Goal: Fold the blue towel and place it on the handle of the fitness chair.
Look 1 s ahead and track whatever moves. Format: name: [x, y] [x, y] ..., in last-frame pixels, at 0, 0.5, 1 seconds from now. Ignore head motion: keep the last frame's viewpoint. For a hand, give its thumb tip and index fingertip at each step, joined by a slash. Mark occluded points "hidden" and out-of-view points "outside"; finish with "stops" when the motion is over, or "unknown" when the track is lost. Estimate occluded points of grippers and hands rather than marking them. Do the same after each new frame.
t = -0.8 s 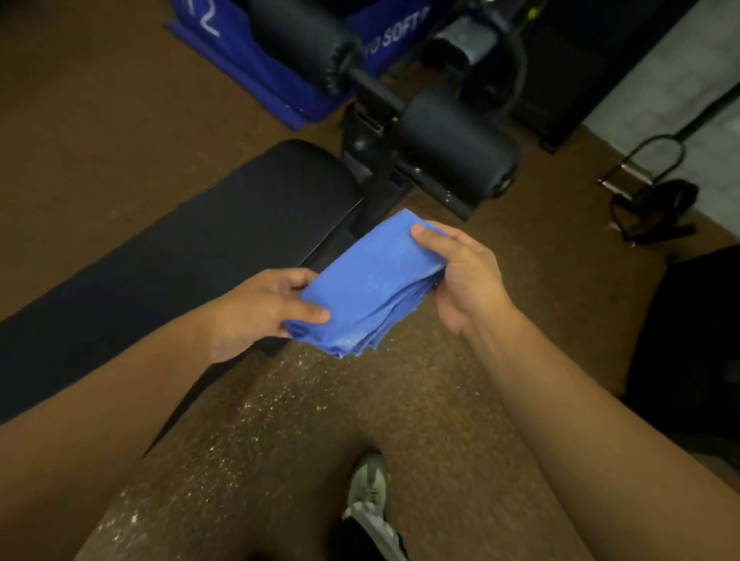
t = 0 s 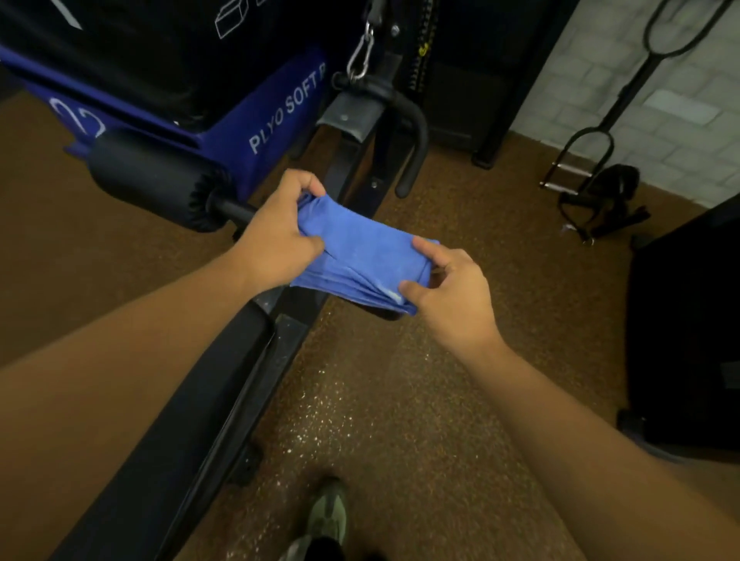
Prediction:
left hand: [310, 242]/[322, 199] [297, 262]/[321, 216] [351, 249]/[361, 222]
right hand: [401, 280]/[417, 234] [399, 281]/[413, 241] [357, 251]/[377, 220]

